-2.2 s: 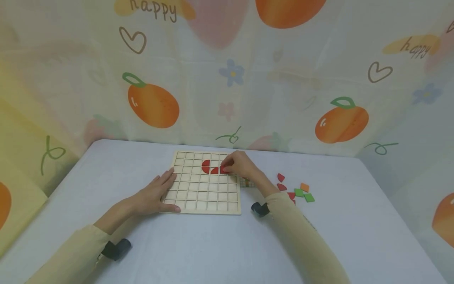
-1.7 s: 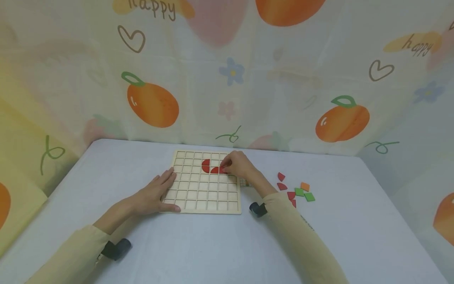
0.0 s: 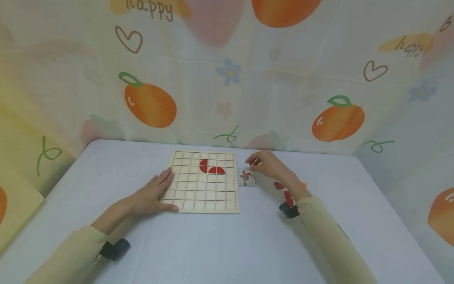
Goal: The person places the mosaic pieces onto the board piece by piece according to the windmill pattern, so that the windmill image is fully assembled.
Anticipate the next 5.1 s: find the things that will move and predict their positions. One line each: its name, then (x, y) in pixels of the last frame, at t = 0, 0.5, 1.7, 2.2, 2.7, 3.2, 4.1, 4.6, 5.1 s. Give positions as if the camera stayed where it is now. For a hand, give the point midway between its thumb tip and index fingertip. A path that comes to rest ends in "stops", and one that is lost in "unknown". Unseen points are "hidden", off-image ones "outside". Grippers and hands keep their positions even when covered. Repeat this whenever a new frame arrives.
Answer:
red quarter-circle mosaic piece: (279, 186) (279, 186) (279, 185) (273, 182) (265, 178) (247, 173) (223, 175) (215, 177) (211, 177)
right hand: (244, 166) (261, 174) (271, 184) (267, 181) (259, 177) (243, 173) (217, 172) (208, 173) (205, 175)

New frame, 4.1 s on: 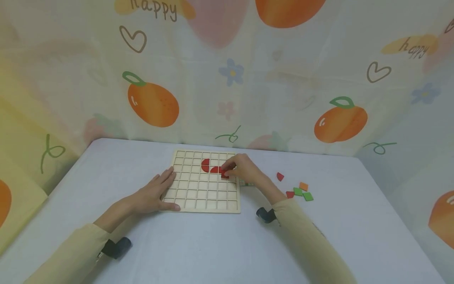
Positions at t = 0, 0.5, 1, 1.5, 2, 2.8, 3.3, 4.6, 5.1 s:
red quarter-circle mosaic piece: (225, 175) (216, 177) (213, 177) stops
right hand: (219, 172) (210, 173) (207, 174) (207, 174) (219, 162) (252, 166) (270, 183) (282, 194) (280, 194)

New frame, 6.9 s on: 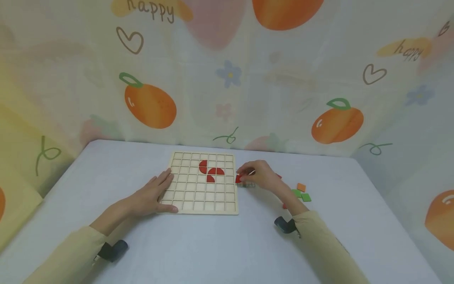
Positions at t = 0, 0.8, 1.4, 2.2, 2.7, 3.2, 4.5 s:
red quarter-circle mosaic piece: (239, 179) (215, 185) (210, 186) stops
right hand: (235, 176) (212, 181) (207, 183) (207, 183) (215, 175) (240, 170) (271, 177)

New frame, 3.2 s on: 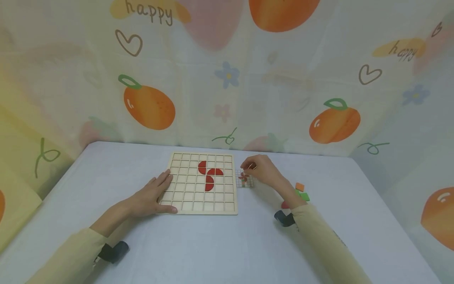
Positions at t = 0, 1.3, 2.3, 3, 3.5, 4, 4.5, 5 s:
red quarter-circle mosaic piece: hidden (275, 177) (259, 172) (237, 171) (221, 174) (207, 176) (201, 178) (199, 179)
right hand: (239, 170) (270, 177) (255, 171) (232, 171) (216, 174) (202, 175) (196, 176) (195, 176)

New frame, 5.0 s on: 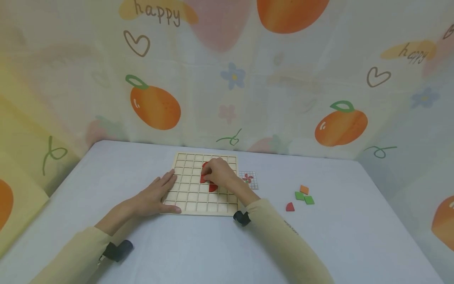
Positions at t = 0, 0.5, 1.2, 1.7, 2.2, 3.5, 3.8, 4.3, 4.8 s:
red quarter-circle mosaic piece: (290, 207) (290, 207) (290, 207) (290, 207) (290, 207) (289, 207) (285, 203) (277, 201) (262, 191)
right hand: (199, 176) (199, 175) (200, 173) (218, 169) (247, 174) (286, 209) (281, 206) (272, 199) (257, 189)

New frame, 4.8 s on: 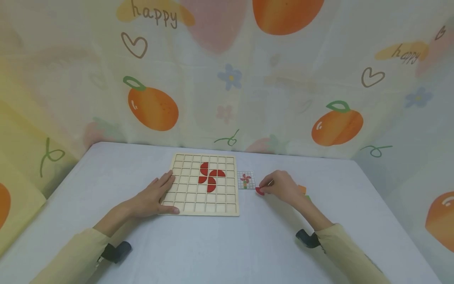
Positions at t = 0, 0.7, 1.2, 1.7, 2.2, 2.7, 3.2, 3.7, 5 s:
red quarter-circle mosaic piece: (260, 191) (243, 178) (230, 176) (212, 177) (195, 179) stops
right hand: (255, 189) (239, 176) (226, 174) (209, 176) (192, 177) (191, 175) (191, 176) (191, 175) (222, 170)

